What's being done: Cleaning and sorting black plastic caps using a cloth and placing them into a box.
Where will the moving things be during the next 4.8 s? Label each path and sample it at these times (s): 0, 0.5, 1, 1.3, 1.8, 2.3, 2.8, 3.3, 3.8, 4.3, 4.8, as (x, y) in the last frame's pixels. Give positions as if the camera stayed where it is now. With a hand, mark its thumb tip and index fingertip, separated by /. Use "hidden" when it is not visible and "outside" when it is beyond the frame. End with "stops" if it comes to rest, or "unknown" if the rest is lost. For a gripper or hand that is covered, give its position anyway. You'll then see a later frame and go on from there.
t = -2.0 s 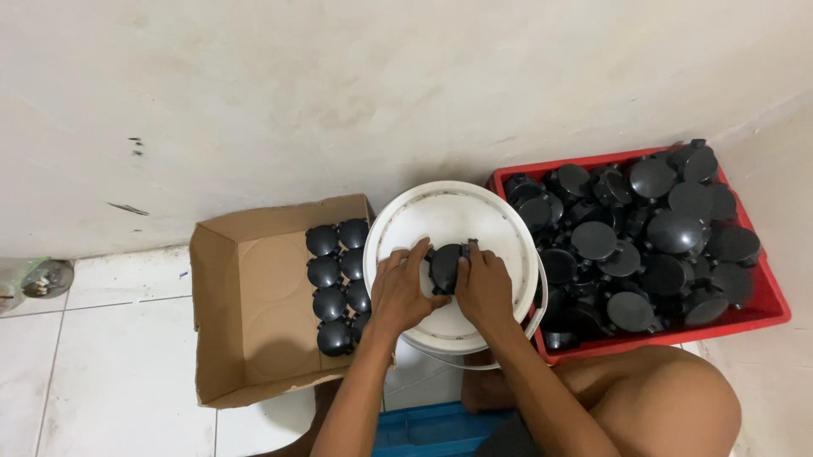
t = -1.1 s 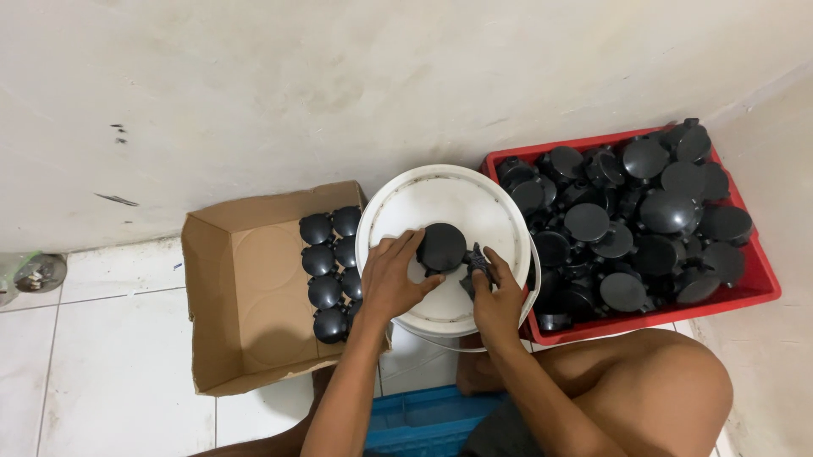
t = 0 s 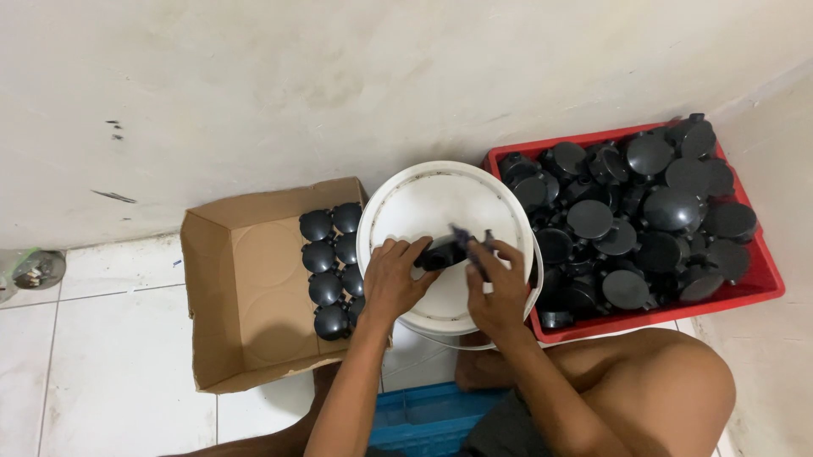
black plastic cap: (441, 253) (433, 253) (433, 252) (437, 245) (439, 245) (436, 251) (437, 252) (431, 255) (429, 253) (424, 248) (424, 249)
dark patterned cloth: (474, 251) (454, 229) (453, 228) (466, 250) (460, 275) (459, 258) (468, 264) (461, 258) (458, 244) (436, 240) (470, 272)
left hand: (438, 268)/(432, 237) (436, 267)/(430, 239) (437, 266)/(429, 240) (434, 262)/(422, 236) (437, 265)/(424, 238) (434, 261)/(425, 238) (439, 264)/(431, 243) (434, 266)/(433, 237) (431, 266)/(431, 234) (420, 264)/(426, 238) (423, 256)/(417, 230)
right hand: (471, 261)/(473, 242) (441, 265)/(445, 222) (460, 241)/(458, 217) (484, 248)/(480, 228) (470, 249)/(455, 245) (457, 266)/(454, 253) (459, 265)/(457, 261) (447, 273)/(448, 250) (440, 278)/(446, 242) (418, 266)/(417, 227) (488, 270)/(489, 258)

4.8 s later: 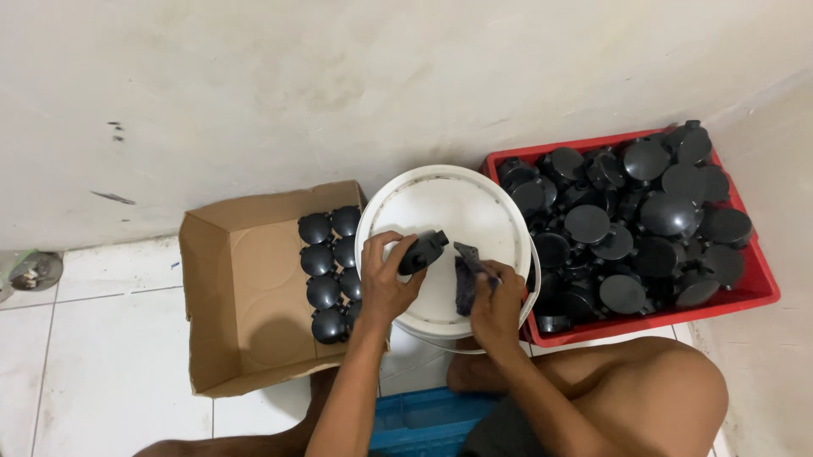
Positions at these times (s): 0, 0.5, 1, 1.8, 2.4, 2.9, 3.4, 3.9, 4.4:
black plastic cap: (422, 253) (432, 251) (435, 255) (427, 257) (422, 259) (443, 252) stops
dark patterned cloth: (467, 277) (452, 266) (475, 262) (449, 241) (449, 238) (475, 251) (452, 271) (458, 260) (452, 261)
left hand: (421, 259)/(415, 234) (427, 262)/(431, 239) (435, 266)/(424, 233) (427, 264)/(424, 242) (431, 266)/(424, 243) (448, 288)/(432, 229) (440, 286)/(434, 235) (450, 290)/(437, 235) (436, 280)/(424, 226)
right hand: (486, 274)/(487, 262) (442, 285)/(451, 252) (460, 262)/(465, 230) (444, 260)/(450, 222) (441, 267)/(440, 233) (467, 249)/(470, 240) (441, 290)/(440, 266) (445, 283)/(456, 250) (443, 288)/(451, 255)

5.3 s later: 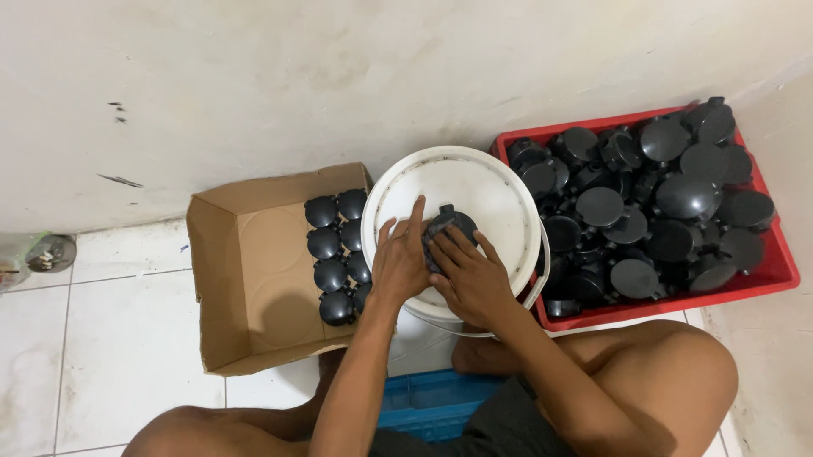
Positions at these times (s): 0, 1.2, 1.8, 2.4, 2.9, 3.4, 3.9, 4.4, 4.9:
black plastic cap: (447, 228) (461, 220) (452, 223) (455, 235) (459, 249) (461, 243) (429, 208) (284, 187) (262, 237)
dark patterned cloth: (442, 239) (464, 248) (457, 242) (479, 214) (474, 222) (466, 234) (458, 245) stops
left hand: (433, 264)/(419, 200) (439, 232)/(463, 224) (428, 227)/(462, 238) (424, 228)/(457, 246) (431, 228)/(448, 258) (447, 245)/(433, 218) (409, 217)/(389, 188) (274, 193)/(250, 151) (260, 242)/(253, 233)
right hand: (426, 275)/(429, 243) (462, 272)/(451, 254) (438, 295)/(439, 245) (485, 235)/(488, 199) (475, 244)/(474, 220) (476, 247)/(490, 226) (457, 226)/(471, 203) (315, 213)/(327, 201) (279, 260)/(286, 250)

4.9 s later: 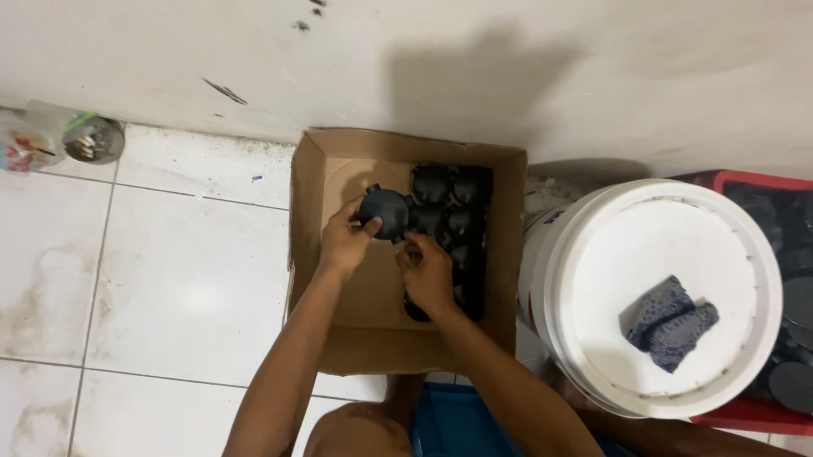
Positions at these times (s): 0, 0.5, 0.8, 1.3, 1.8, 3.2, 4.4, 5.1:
black plastic cap: (384, 213) (381, 183) (386, 176) (393, 175) stops
left hand: (378, 217)/(366, 198) (373, 193)/(361, 183) (379, 189)/(368, 175) (390, 188)/(377, 179) (385, 197)/(364, 181) outside outside (810, 347)/outside
right hand: (399, 248)/(405, 235) (381, 217)/(386, 194) (389, 225)/(399, 198) (394, 221)/(404, 189) (405, 223)/(415, 193) outside outside outside

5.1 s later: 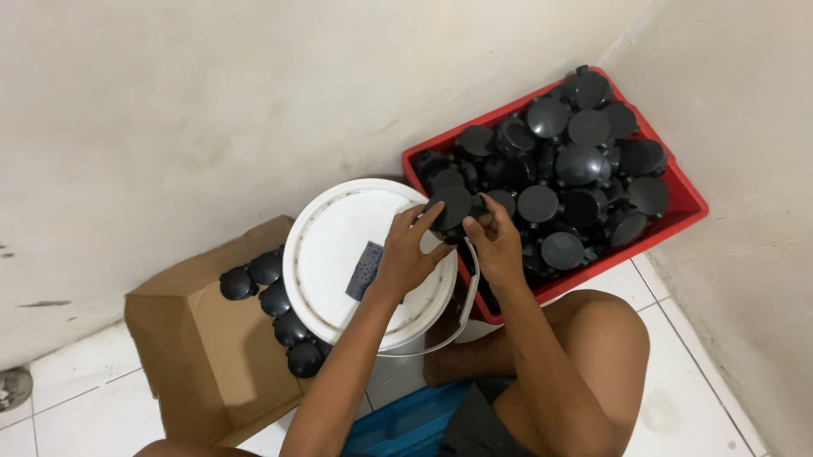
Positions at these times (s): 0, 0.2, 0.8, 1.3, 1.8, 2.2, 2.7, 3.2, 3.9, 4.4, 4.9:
dark patterned cloth: (367, 270) (367, 270) (389, 266) (420, 247) (366, 267) (366, 265) stops
black plastic cap: (452, 208) (399, 230) (341, 264) (346, 272) (342, 266) (343, 271) (348, 266) stops
left hand: (448, 242)/(441, 199) (404, 255)/(389, 220) (324, 259)/(333, 270) (354, 275)/(324, 257) (358, 290)/(326, 242) (358, 293)/(318, 243) (351, 295)/(320, 244) (358, 291)/(322, 243) stops
right hand: (467, 215)/(482, 193) (428, 229)/(432, 203) (397, 285)/(392, 276) (432, 231)/(423, 225) (356, 307)/(352, 271) (351, 320)/(343, 283) (338, 317)/(336, 277) (344, 292)/(342, 257) (342, 308)/(338, 277) (340, 301)/(333, 273) (348, 292)/(347, 255)

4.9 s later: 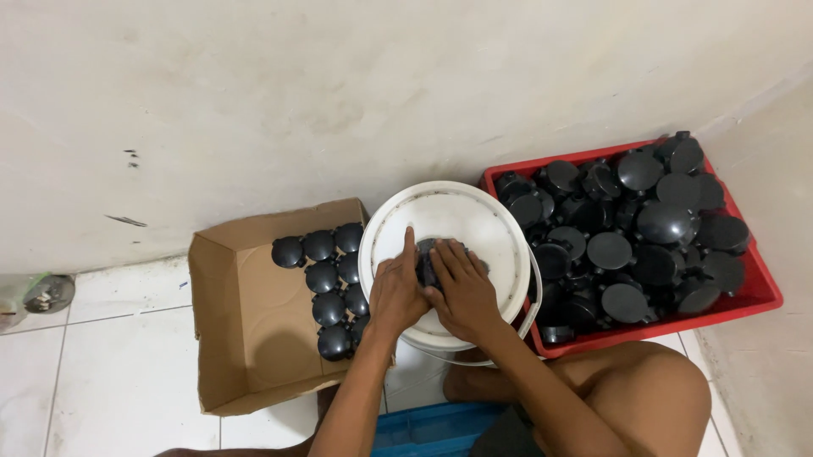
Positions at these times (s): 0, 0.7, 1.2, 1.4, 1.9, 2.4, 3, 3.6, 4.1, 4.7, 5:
dark patterned cloth: (447, 259) (444, 256) (437, 254) (449, 263) (456, 269) (441, 268) (450, 256) (446, 263) (452, 268) (518, 227) (459, 275)
left hand: (427, 290)/(406, 233) (422, 288)/(408, 231) (422, 289)/(413, 231) (414, 290)/(409, 234) (442, 298)/(413, 235) (441, 300)/(414, 234) (423, 292)/(411, 234) (423, 291)/(411, 232) (444, 299)/(412, 235) stops
right hand: (426, 286)/(431, 250) (417, 293)/(418, 258) (427, 280)/(434, 249) (415, 307)/(415, 271) (461, 272)/(466, 256) (456, 267)/(451, 261) (420, 299)/(421, 269) (419, 311)/(421, 299) (455, 278)/(463, 254) (524, 242)/(523, 242) (481, 260)/(483, 257)

